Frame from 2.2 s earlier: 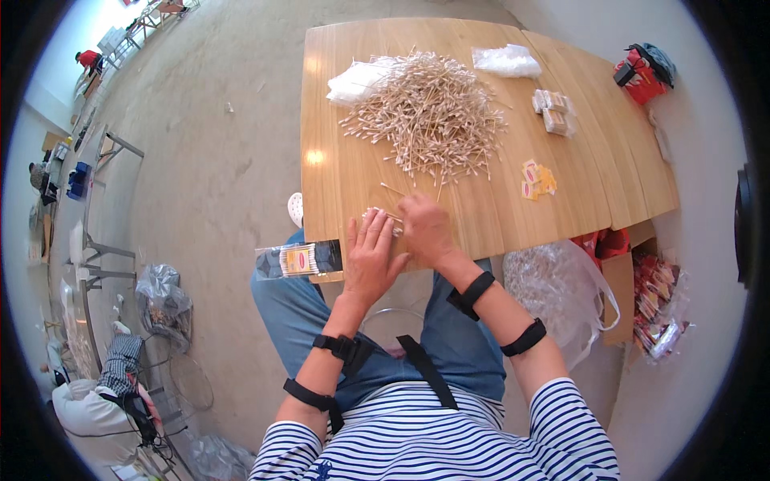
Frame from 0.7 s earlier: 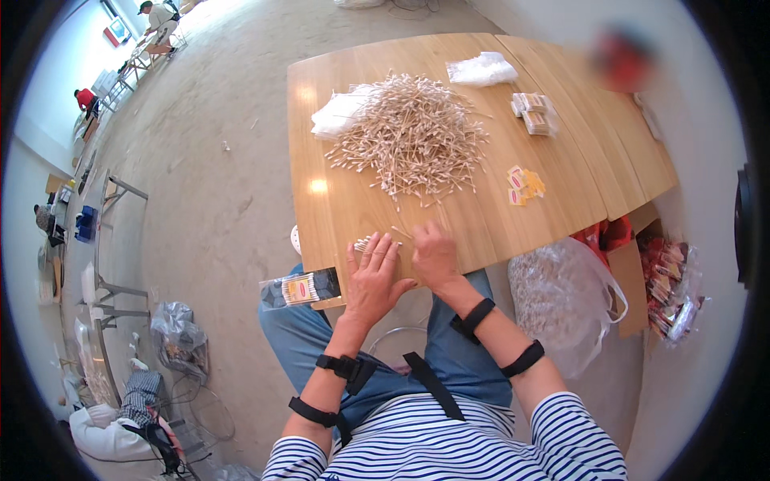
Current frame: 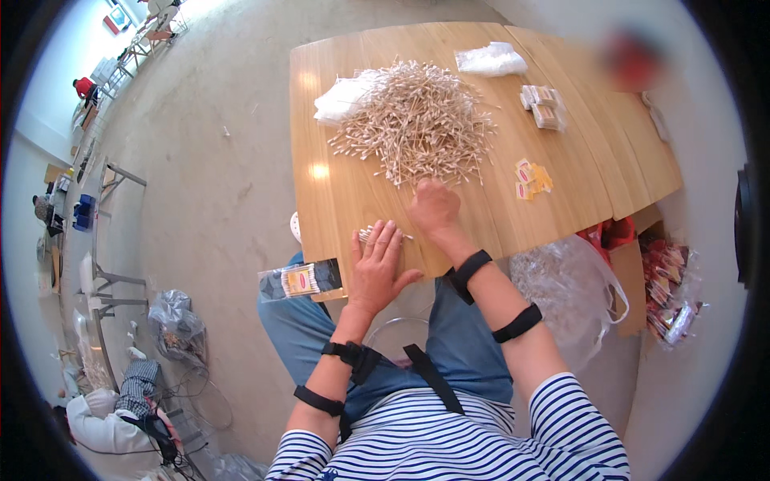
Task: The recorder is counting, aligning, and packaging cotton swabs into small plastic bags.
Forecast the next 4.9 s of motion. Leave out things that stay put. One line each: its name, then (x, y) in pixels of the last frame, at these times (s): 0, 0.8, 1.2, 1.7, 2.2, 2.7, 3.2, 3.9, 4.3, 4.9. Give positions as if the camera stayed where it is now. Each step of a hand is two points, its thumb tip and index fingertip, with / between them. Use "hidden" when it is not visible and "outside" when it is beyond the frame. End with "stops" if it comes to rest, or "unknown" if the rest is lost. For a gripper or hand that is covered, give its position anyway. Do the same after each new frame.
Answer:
small bunch of cotton swabs: (419, 188) (400, 207) (415, 217) (408, 213) (442, 191) (437, 215) (424, 206) (470, 175) (481, 160) (398, 214)
right hand: (417, 197)/(421, 194) (410, 219)/(416, 213) (432, 212)/(434, 206) (417, 217)/(415, 215) (446, 191)/(448, 189) (449, 208)/(451, 208) (435, 209)/(435, 208) (464, 182)/(468, 181) (487, 165)/(485, 164) (410, 215)/(412, 215)

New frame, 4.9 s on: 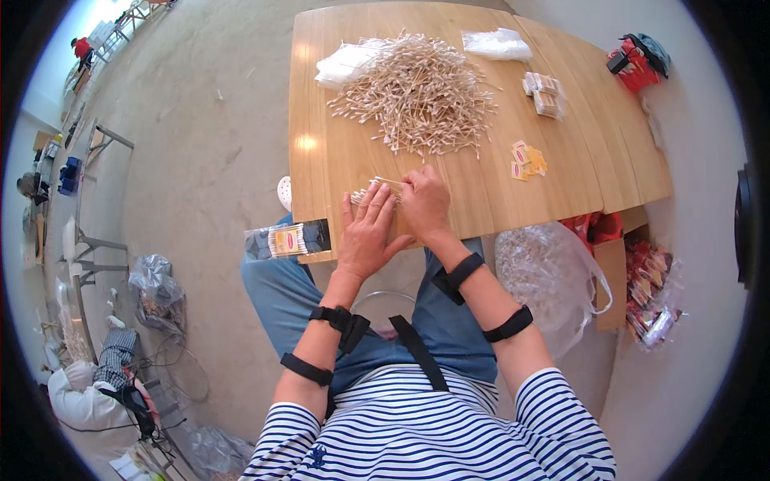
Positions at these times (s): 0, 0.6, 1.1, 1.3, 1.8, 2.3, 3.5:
left hand: (412, 239)/(392, 195) (410, 237)/(392, 192) (370, 193)/(362, 170) (347, 167)/(357, 157) (360, 199)/(362, 187) (482, 346)/(486, 338) (499, 398)/(509, 396)
right hand: (405, 184)/(406, 184) (409, 186)/(410, 185) (415, 186)/(419, 173) (410, 191)/(418, 171) (432, 212)/(435, 199) (495, 383)/(501, 382) (481, 410)/(483, 399)

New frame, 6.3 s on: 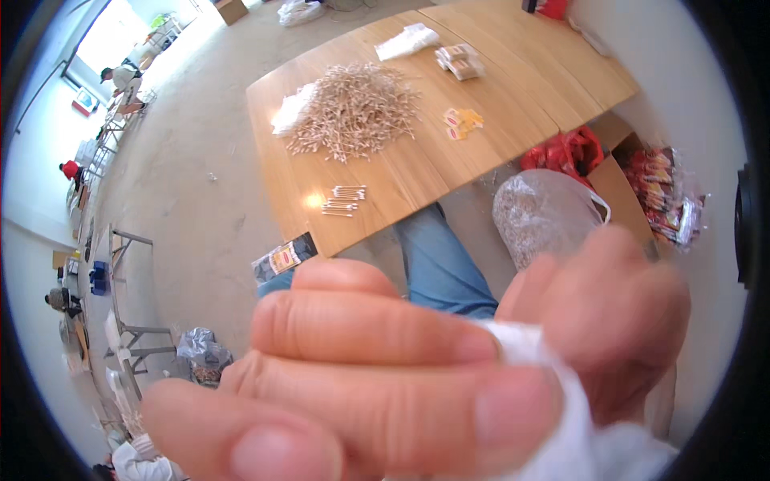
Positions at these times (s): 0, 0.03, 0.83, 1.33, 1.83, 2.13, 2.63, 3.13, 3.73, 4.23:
crumpled white tissue: (565, 415) (567, 412) hidden hidden (509, 265) (522, 349) (517, 353) (513, 347) hidden hidden
left hand: (231, 406)/(206, 349) (201, 375)/(188, 320) (596, 309)/(590, 287) (541, 356)/(549, 335) (488, 276)/(502, 247) (488, 330)/(493, 315) (500, 335)/(505, 331) (512, 323)/(519, 315) (510, 329)/(526, 317) (522, 339)/(557, 315)
right hand: (559, 375)/(584, 298) (560, 392)/(595, 291) (603, 411)/(612, 390) (354, 455)/(356, 426) (507, 276)/(496, 261) (526, 363)/(518, 359) (517, 359)/(511, 350) (519, 351)/(510, 342) (510, 327)/(513, 323) (514, 340)/(518, 325)

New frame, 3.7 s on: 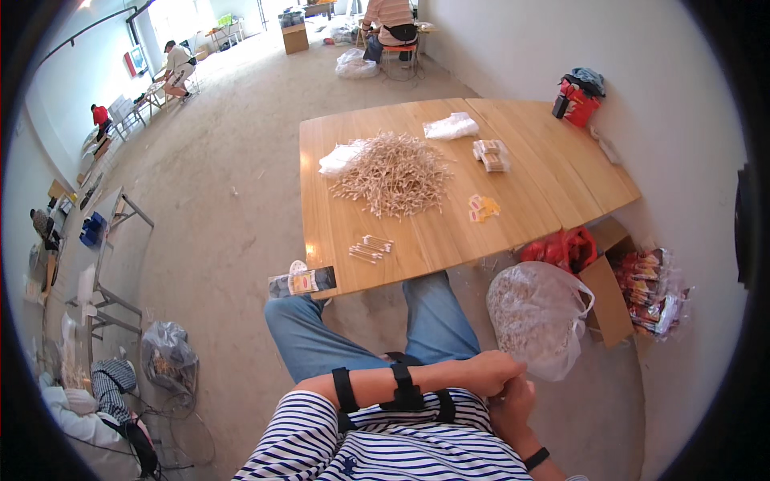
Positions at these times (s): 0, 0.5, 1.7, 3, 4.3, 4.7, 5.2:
row of cotton swabs: (371, 249) (371, 249) (373, 254) (376, 266) stops
left hand: (496, 388)/(512, 380) (507, 396)/(541, 379) (335, 228)/(351, 226) (352, 245)/(367, 241) (339, 246)/(350, 241) (352, 260)/(354, 248) (361, 286)/(354, 250)
right hand: (495, 388)/(499, 384) (497, 400)/(503, 387) (366, 280)/(402, 241) (366, 299)/(384, 247) (371, 303)/(373, 253) (375, 293)/(375, 252) (376, 282)/(375, 251)

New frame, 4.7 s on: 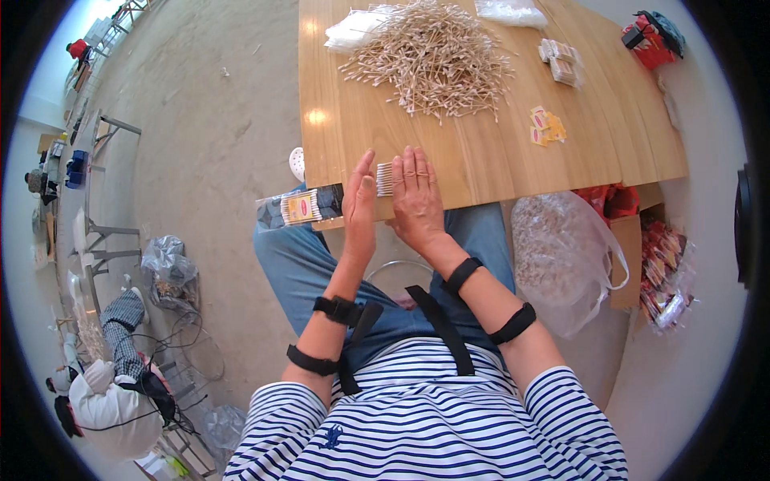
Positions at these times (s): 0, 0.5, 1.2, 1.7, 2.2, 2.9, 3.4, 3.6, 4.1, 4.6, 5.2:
left hand: (369, 178)/(373, 155) (379, 207)/(372, 159) (386, 209)/(386, 163) (385, 216)/(384, 162) (386, 212)/(384, 161) (382, 201)/(385, 161) (376, 224)/(377, 197) (378, 225)/(380, 198) (378, 227)/(381, 202) (380, 218)/(383, 195) (380, 213)/(383, 191)
right hand: (394, 210)/(399, 159) (397, 196)/(400, 158) (406, 213)/(418, 163) (408, 217)/(424, 155) (406, 213)/(418, 160) (401, 204)/(397, 164) stops

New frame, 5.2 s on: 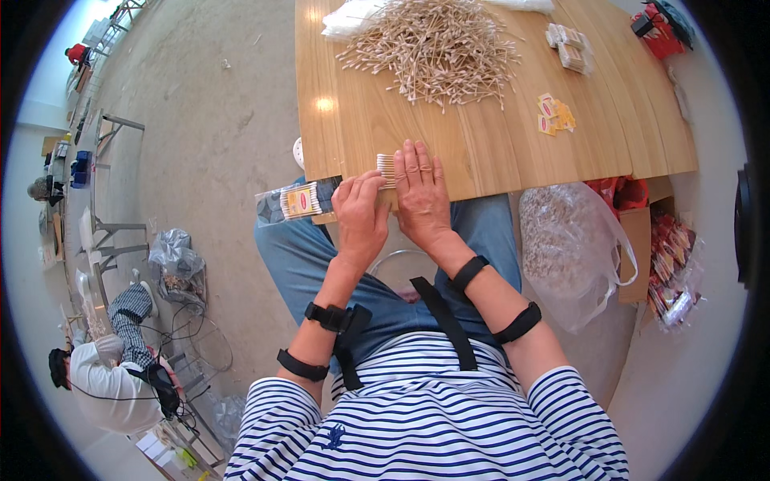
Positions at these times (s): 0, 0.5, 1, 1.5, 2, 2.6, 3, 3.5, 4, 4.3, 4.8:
row of cotton swabs: (399, 171) (400, 171) (399, 171) (399, 172) (399, 171) (399, 172) (397, 172) (397, 174) (397, 177) (372, 183) hidden
left hand: (381, 204)/(383, 182) (381, 200)/(382, 178) (382, 202)/(384, 180) (382, 194)/(381, 175) (383, 196)/(383, 177) (383, 190)/(383, 170) (387, 197)/(389, 159) (396, 204)/(392, 165) (340, 232)/(331, 208) (317, 241)/(311, 228) (289, 196)/(301, 196)

